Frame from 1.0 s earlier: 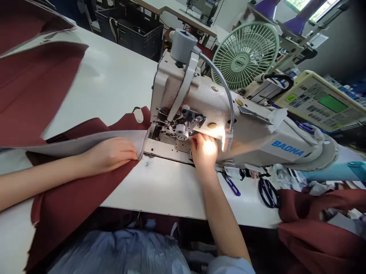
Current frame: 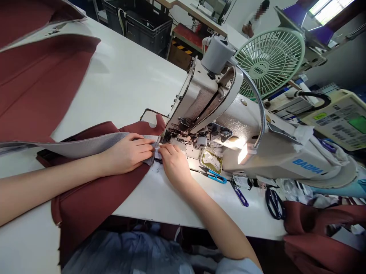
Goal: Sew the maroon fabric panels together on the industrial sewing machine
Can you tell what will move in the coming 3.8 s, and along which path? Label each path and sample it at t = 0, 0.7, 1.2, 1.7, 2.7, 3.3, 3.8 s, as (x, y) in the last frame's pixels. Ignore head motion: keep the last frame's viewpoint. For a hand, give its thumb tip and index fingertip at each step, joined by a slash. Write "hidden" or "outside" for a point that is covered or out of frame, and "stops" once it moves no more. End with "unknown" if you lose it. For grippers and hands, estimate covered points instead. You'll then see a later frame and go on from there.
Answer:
maroon fabric assembly with grey backing: (103, 186) (102, 187) (101, 186) (104, 186) (102, 188) (107, 183) (120, 177)
small white label: (157, 151) (157, 148) (159, 149) (159, 150) (163, 149) (162, 144) (167, 143)
left hand: (145, 154)/(153, 157) (143, 153)/(155, 149) (143, 155)/(154, 151) (144, 155)/(154, 152) (143, 157)/(156, 156) (147, 152)/(158, 146) (157, 148)/(166, 143)
right hand: (163, 154)/(158, 153) (159, 154)/(157, 147) (157, 156)/(159, 149) (157, 156)/(159, 151) (163, 160)/(158, 157) (162, 156)/(157, 150) (170, 152)/(166, 145)

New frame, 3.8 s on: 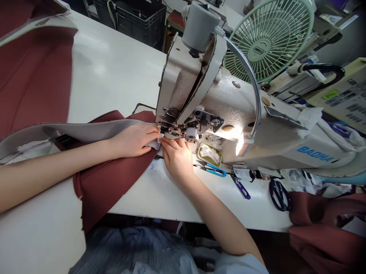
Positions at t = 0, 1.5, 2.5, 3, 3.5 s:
maroon fabric assembly with grey backing: (112, 175) (106, 164) (91, 152) (58, 130) (103, 143)
right hand: (164, 147)/(160, 140) (165, 145)/(163, 136) (149, 155)/(144, 148) (130, 139)/(128, 132) unknown

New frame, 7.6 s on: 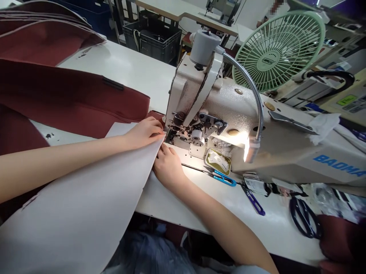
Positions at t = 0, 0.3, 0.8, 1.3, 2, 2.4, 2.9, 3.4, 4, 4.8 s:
maroon fabric assembly with grey backing: (86, 103) (97, 104) (103, 102) (101, 102) (106, 103) (105, 102) (111, 97) (114, 91) (116, 86) (141, 97)
white-backed maroon fabric panel: (86, 202) (96, 196) (103, 196) (100, 194) (104, 190) (108, 187) (114, 188) (129, 174) (130, 162) (132, 157)
left hand: (162, 134)/(164, 136) (161, 137)/(168, 138) (165, 140)/(170, 140) (165, 139)/(169, 140) (158, 149)/(168, 146) (161, 143)/(169, 141) (156, 150)/(169, 156) (148, 161)/(165, 161) (151, 151)/(168, 152) (156, 152)/(166, 153)
right hand: (154, 160)/(153, 160) (158, 164)/(156, 161) (159, 167)/(158, 166) (161, 167)/(160, 165) (151, 179)/(149, 184) (160, 177)/(158, 179) (150, 196)/(151, 193) (154, 191)/(153, 188) (160, 176)/(158, 175) (234, 188)/(228, 181)

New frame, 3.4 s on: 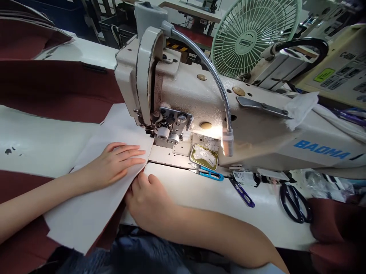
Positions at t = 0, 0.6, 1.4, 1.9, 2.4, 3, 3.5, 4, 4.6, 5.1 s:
maroon fabric assembly with grey backing: (66, 91) (68, 85) (106, 96) (102, 92) (71, 83) (71, 84) (76, 83) (78, 79) (68, 79) (74, 71)
white-backed maroon fabric panel: (100, 183) (102, 168) (104, 163) (105, 163) (108, 157) (109, 158) (111, 156) (117, 147) (112, 141) (116, 127)
white printed care label: hidden hidden hidden (242, 180) (154, 154) (149, 148) (151, 147) hidden hidden hidden
left hand: (125, 165)/(144, 163) (128, 154)/(148, 152) (134, 154)/(146, 154) (134, 154)/(145, 154) (131, 152)/(145, 147) (134, 149)/(148, 146) (134, 150)/(151, 144) (141, 136)/(146, 136) (122, 180)/(137, 173) (131, 160)/(144, 160)
right hand: (132, 197)/(131, 194) (139, 179)/(138, 179) (218, 183)/(213, 176) (246, 184)/(243, 185) (158, 159)/(159, 162) (150, 157)/(144, 154) (150, 159)/(146, 151) (151, 158)/(151, 150) (127, 192)/(129, 196) (141, 175)/(140, 179)

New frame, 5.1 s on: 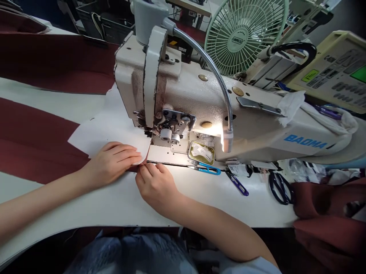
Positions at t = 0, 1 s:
maroon fabric assembly with grey backing: (60, 68) (46, 77)
white-backed maroon fabric panel: (112, 129) (115, 101)
left hand: (130, 161)/(143, 160) (142, 142)/(146, 143)
right hand: (142, 176)/(141, 180) (150, 154)/(146, 147)

